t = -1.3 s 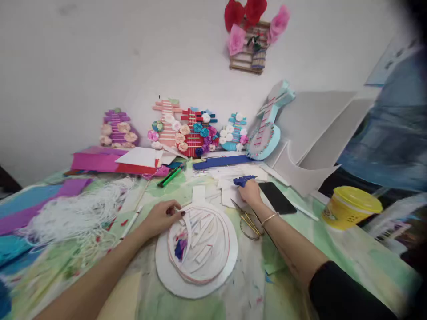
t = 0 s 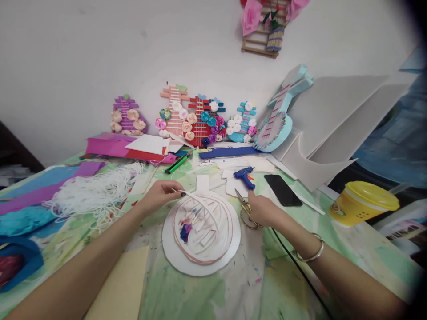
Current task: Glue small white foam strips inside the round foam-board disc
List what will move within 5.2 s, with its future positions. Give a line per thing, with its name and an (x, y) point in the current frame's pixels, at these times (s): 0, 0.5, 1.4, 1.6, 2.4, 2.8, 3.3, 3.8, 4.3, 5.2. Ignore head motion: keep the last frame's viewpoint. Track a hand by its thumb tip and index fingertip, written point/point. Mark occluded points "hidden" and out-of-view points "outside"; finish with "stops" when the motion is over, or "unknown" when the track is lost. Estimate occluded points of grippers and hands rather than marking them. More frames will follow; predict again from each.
gold-handled scissors: (248, 201) (245, 192) (241, 216) (242, 214) (242, 219) (239, 217) (238, 221) (236, 222) (235, 223) (248, 208)
white foam strip: (202, 205) (192, 197) (213, 199) (213, 199) (215, 202) (212, 197) (214, 202) (217, 203) (212, 198) (212, 200)
left hand: (185, 194)/(184, 195) (182, 182)/(175, 182) (202, 195)/(193, 194) (201, 196)/(192, 196) (207, 203)/(197, 204) (206, 198)/(201, 200) (208, 202)/(205, 203) (214, 205)/(213, 204) (209, 200)/(207, 199) (213, 199)/(206, 203)

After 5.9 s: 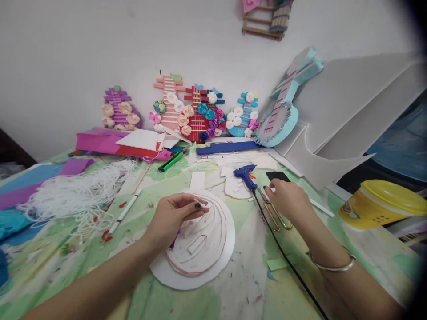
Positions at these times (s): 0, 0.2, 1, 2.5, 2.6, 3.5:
blue hot glue gun: (245, 173) (244, 172) (266, 145) (350, 142) (353, 143) (283, 165)
white foam strip: (204, 206) (204, 205) (196, 198) (254, 172) (254, 170) (209, 180)
left hand: (202, 201)/(201, 202) (203, 204)/(203, 202) (192, 194)/(191, 193) (262, 174)/(259, 174) (260, 171)/(259, 171) (211, 184)/(210, 183)
right hand: (267, 188)/(271, 192) (247, 181)/(256, 179) (265, 164)/(270, 162) (304, 154)/(298, 162) (306, 154)/(301, 164) (262, 176)/(255, 186)

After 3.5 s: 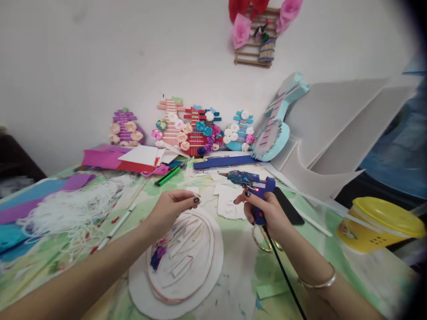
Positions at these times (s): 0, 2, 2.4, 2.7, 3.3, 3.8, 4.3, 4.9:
blue hot glue gun: (254, 185) (229, 225) (232, 224) (238, 212) stops
white foam strip: (197, 196) (192, 222) (185, 216) (177, 224) (172, 243) stops
left hand: (199, 200)/(199, 199) (188, 222)/(192, 223) (182, 217)/(184, 218) (176, 228)/(179, 231) (170, 243)/(171, 251) (171, 243)/(170, 250) (168, 240)/(171, 240) (170, 240)/(177, 243)
right hand: (246, 193)/(241, 202) (220, 240)/(225, 250) (223, 239)/(231, 246) (228, 224)/(235, 233) (230, 228)/(235, 233) stops

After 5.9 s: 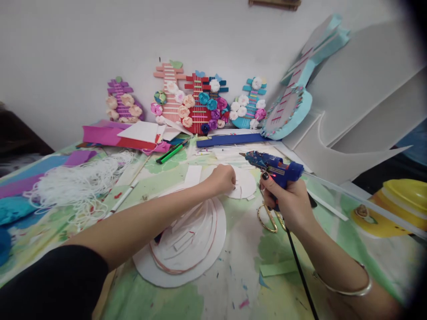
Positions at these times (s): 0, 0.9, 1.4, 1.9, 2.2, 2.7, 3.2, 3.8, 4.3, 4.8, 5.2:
blue hot glue gun: (276, 166) (251, 183) (237, 203) (239, 204) (240, 204) (254, 192) (256, 191) (256, 191) (256, 192) (253, 189) (275, 169)
small white foam piece: hidden (198, 189) (192, 199) (191, 199) (188, 195) (190, 215) hidden hidden hidden hidden hidden
left hand: (231, 186)/(233, 187) (201, 193)/(201, 187) (194, 203)/(193, 197) (193, 203)/(192, 196) (191, 199)/(190, 194) (187, 218)/(194, 215) unknown
right hand: (261, 175)/(265, 186) (240, 197)/(242, 203) (228, 220)/(231, 223) (228, 221)/(230, 222) (229, 221)/(234, 224) (241, 208)/(245, 212) (240, 207)/(246, 209) (241, 209)/(248, 212) (239, 208)/(248, 213) (240, 206)/(246, 209) (258, 183)/(263, 189)

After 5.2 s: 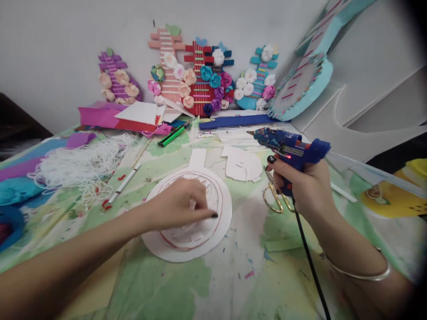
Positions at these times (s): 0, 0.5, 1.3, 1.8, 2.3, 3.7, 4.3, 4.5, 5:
blue hot glue gun: (290, 147) (299, 145) (255, 180) (251, 184) (251, 188) (265, 173) stops
small white foam piece: hidden hidden (203, 179) (205, 181) (202, 177) (190, 180) (187, 185) stops
left hand: (214, 212)/(204, 219) (251, 174)/(247, 174) (202, 176)/(201, 176) (203, 176)/(203, 177) (199, 173)/(201, 173) (192, 174)/(193, 176) (189, 179)/(190, 182) (188, 179)/(190, 182) (184, 178)/(194, 176)
right hand: (269, 162)/(274, 168) (279, 157)/(281, 165) (243, 192)/(254, 211) (240, 197)/(252, 213) (240, 201)/(245, 207) (249, 185)/(256, 198) (247, 187)/(258, 202) stops

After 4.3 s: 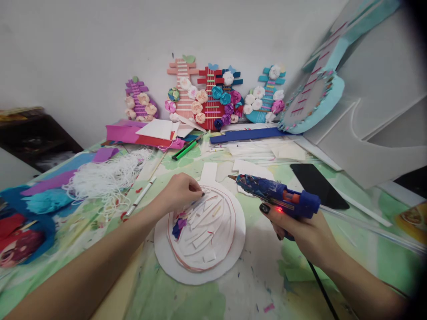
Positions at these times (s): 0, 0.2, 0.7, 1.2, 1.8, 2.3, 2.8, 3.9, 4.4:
blue hot glue gun: (278, 195) (278, 195) (279, 195) (279, 195) (278, 195) (277, 195) (276, 195) (292, 183) (311, 166)
left hand: (202, 194)/(202, 197) (201, 194)/(202, 197) (197, 193)/(206, 191) (200, 193)/(212, 190) (195, 196)/(208, 195) (198, 196)/(204, 195) (200, 198)/(203, 202) (189, 198)/(196, 197) (234, 179)/(240, 180)
right hand: (263, 207)/(274, 223) (262, 207)/(274, 222) (262, 207)/(274, 224) (262, 206)/(275, 224) (261, 207)/(273, 223) (261, 207)/(272, 222) (260, 207)/(270, 220) (274, 193)/(285, 212) (292, 174)/(299, 187)

